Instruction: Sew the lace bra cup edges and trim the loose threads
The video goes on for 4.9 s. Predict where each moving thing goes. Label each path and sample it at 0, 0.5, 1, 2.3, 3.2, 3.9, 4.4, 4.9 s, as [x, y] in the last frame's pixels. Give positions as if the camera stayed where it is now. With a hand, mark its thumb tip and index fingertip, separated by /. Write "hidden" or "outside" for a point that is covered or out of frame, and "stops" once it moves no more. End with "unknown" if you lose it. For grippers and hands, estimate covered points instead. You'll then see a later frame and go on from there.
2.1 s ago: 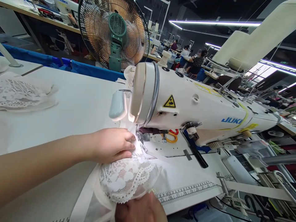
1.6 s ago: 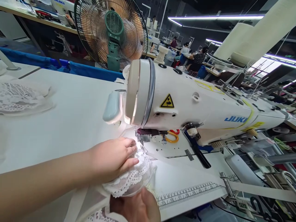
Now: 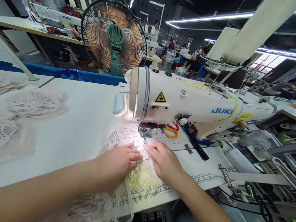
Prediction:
white lace bra: [113, 173] [112, 171] [113, 157] [97, 151] [120, 166] [123, 162] stops
left hand: [129, 169]/[133, 175] [130, 171]/[143, 165] [132, 152]/[141, 154] [121, 142]/[125, 148] [123, 145]/[130, 143] [128, 139]/[133, 138] [134, 146]/[137, 143] [135, 145]/[138, 141]
right hand: [155, 157]/[143, 146] [153, 163]/[145, 160] [149, 151]/[148, 156] [148, 162]/[144, 163] [137, 167]/[133, 160] [136, 164]/[136, 151] [136, 165]/[135, 153] [139, 161]/[138, 149]

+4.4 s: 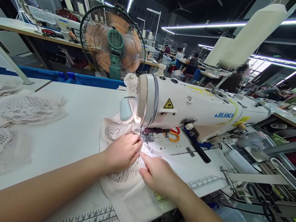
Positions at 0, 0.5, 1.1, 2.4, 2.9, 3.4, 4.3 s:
white lace bra: [127, 170] [129, 168] [130, 164] [133, 151] [138, 149] [143, 153] [135, 138]
left hand: [138, 152]/[141, 147] [140, 151]/[141, 146] [138, 146]/[138, 147] [127, 145]/[130, 131] unknown
right hand: [141, 171]/[139, 158] [145, 167]/[141, 154] [146, 159]/[143, 153] [153, 168]/[141, 143] [158, 173]/[145, 148] [165, 175]/[150, 161] [162, 170]/[148, 164]

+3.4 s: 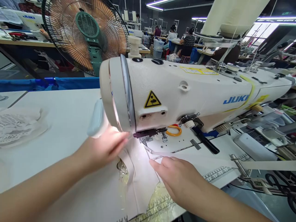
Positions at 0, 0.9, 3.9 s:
white lace bra: [136, 163] [127, 145] [101, 113]
left hand: [127, 148]/[129, 153] [134, 176]/[145, 172] outside
right hand: [169, 180]/[150, 165] [165, 174]/[149, 168] [148, 177]/[142, 165]

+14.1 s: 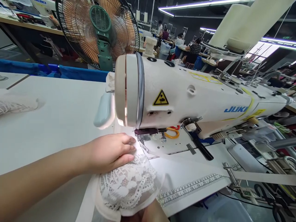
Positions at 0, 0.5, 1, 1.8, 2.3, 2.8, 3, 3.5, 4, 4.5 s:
white lace bra: [127, 184] [124, 181] [117, 181] [111, 174] [102, 184] [100, 197] [100, 194] [101, 173] [95, 166] [93, 161]

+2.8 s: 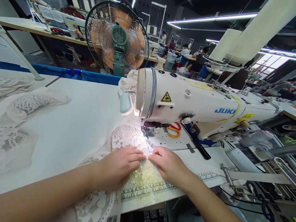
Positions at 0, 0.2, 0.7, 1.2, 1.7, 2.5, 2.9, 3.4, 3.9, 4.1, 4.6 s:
white lace bra: [113, 173] [114, 170] [114, 156] [110, 149] [109, 145] [119, 160] [126, 163] [126, 159] stops
left hand: [131, 170]/[141, 174] [133, 170]/[150, 166] [134, 154]/[146, 152] [135, 138]/[144, 139] [134, 130]/[139, 136] [134, 130]/[126, 134] [122, 146]/[136, 138] [122, 145]/[134, 137] unknown
right hand: [158, 163]/[149, 164] [159, 165]/[151, 165] [153, 160]/[144, 151] [154, 159]/[143, 139] [153, 162]/[144, 139] [125, 174]/[122, 164] [145, 161]/[140, 153] [142, 157]/[139, 148] [144, 157]/[142, 138] stops

